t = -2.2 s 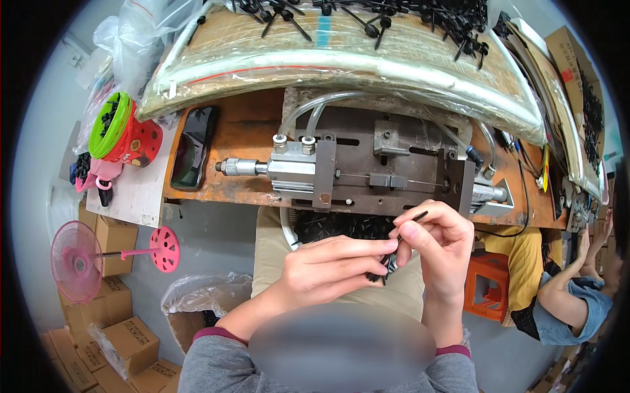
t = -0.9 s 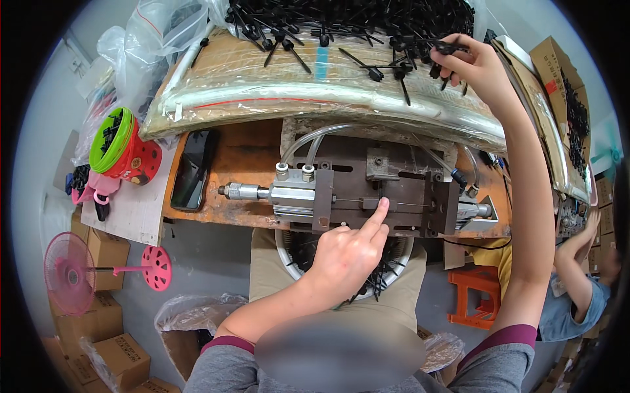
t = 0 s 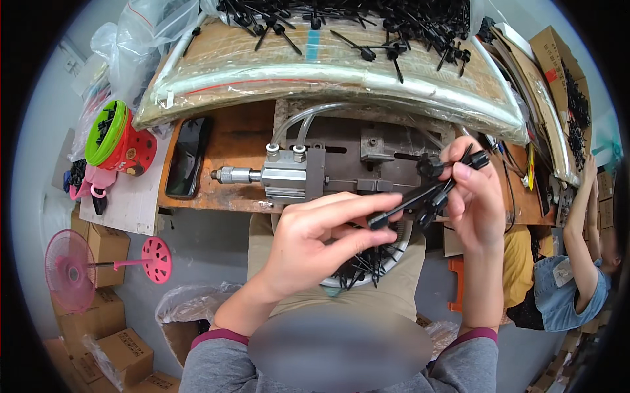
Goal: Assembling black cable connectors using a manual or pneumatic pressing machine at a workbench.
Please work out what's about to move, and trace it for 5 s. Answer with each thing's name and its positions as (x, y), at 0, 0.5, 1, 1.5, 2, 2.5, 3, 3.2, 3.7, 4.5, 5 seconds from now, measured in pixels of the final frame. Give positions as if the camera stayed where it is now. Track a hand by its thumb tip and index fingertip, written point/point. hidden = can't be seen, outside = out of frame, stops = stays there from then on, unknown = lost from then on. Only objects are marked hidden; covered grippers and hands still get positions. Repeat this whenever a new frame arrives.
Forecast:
bunch of black cable connectors: (440, 185) (457, 203) (426, 233) (440, 226) (421, 237) (403, 229) (342, 216) (337, 218) (310, 204) hidden hidden
black cable connector: (399, 209) (376, 179) (376, 186) hidden hidden hidden hidden hidden hidden hidden hidden
black cable connector: hidden hidden hidden hidden hidden hidden hidden hidden hidden (332, 220) (359, 207)
left hand: (371, 245)/(389, 198) (367, 231)/(374, 218) (394, 259)/(407, 221) (369, 235)/(373, 221) (405, 271)/(405, 208) (379, 250)/(389, 217) (338, 232)/(349, 248) (333, 237)/(348, 249) (326, 227)/(338, 222) (353, 256)/(345, 186) (356, 252)/(357, 229)
right hand: (460, 164)/(451, 150) (468, 194)/(466, 181) (425, 233)/(428, 218) (444, 217)/(445, 202) (418, 232)/(423, 218) (400, 226)/(397, 206) (379, 222)/(376, 206) (368, 224)/(369, 202) (369, 229)/(372, 204) (381, 233)/(379, 217) (428, 107)/(427, 89)

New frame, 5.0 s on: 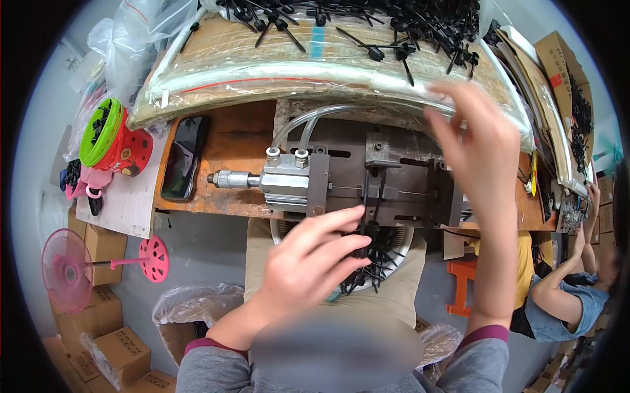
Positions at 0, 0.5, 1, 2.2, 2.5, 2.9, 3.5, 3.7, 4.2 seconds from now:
black cable connector: (364, 216) (383, 183) hidden hidden hidden hidden hidden hidden hidden
bunch of black cable connectors: hidden (421, 49) (465, 76) (453, 238) hidden hidden hidden hidden hidden
black cable connector: hidden hidden hidden (383, 187) (380, 206) hidden hidden hidden hidden
black cable connector: hidden hidden hidden hidden (404, 229) (382, 185) hidden hidden hidden
black cable connector: hidden hidden hidden hidden (460, 227) (472, 236) (393, 194) (380, 187) (382, 182)
bunch of black cable connectors: hidden hidden hidden hidden hidden hidden (403, 33) (416, 31) (418, 33)
left hand: (360, 262)/(361, 240) (375, 241)/(379, 227) (393, 235)/(396, 189) (382, 248)/(387, 228) (381, 275)/(397, 255) (374, 237)/(381, 223) (378, 250)/(383, 230) (372, 246)/(376, 230) (373, 239)/(378, 228)
right hand: (439, 113)/(439, 95) (419, 51)/(410, 38) (496, 66)/(486, 58) (465, 215)/(454, 226) (445, 215)/(426, 203) (489, 222)/(458, 249) (428, 129)/(428, 129) (410, 37)/(426, 17) (420, 46)/(425, 30)

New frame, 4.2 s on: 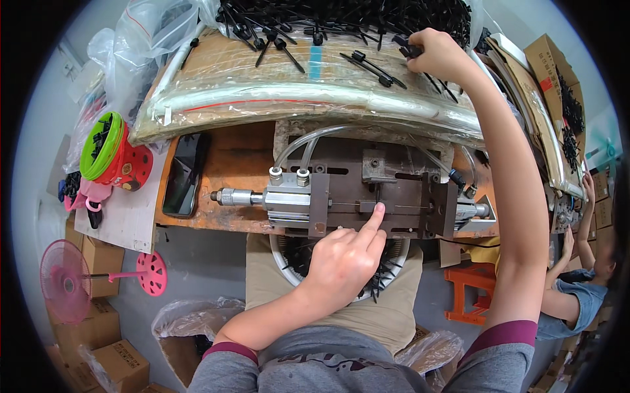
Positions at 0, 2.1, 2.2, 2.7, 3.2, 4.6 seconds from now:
bunch of black cable connectors: (409, 48) (447, 289) (449, 294) (412, 286) hidden hidden
black cable connector: hidden (377, 205) (378, 202) (376, 221) hidden hidden
black cable connector: hidden hidden hidden hidden (436, 285) (373, 221)
left hand: (371, 251)/(375, 240) (375, 262)/(382, 244) (372, 256)/(375, 240) (402, 311)/(412, 276) (372, 255)/(376, 239) (364, 305)/(374, 275)
right hand: (411, 61)/(416, 44) (428, 264)/(435, 256) (434, 272)/(447, 269) (413, 271)/(416, 259) (406, 316)/(452, 245) (390, 154)/(404, 139)

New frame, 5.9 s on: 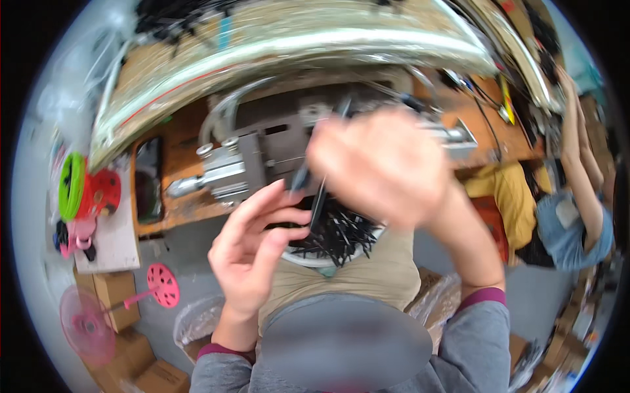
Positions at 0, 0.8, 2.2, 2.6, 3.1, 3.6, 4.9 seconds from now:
pair of black cable connectors: (313, 187) (405, 231) (394, 198) (423, 219) (415, 233) (399, 251) hidden
left hand: (291, 230)/(277, 186) (351, 226)/(378, 202) (385, 216)/(392, 192) (405, 236)/(421, 219) (396, 250)/(414, 234) (386, 266)/(403, 256) (243, 31)/(245, 17)
right hand: (338, 175)/(331, 153) (410, 271)/(423, 259) (450, 330)/(460, 325) (380, 392)/(393, 383) (386, 392)/(389, 382) (404, 379)/(416, 366) (346, 279)/(346, 261)

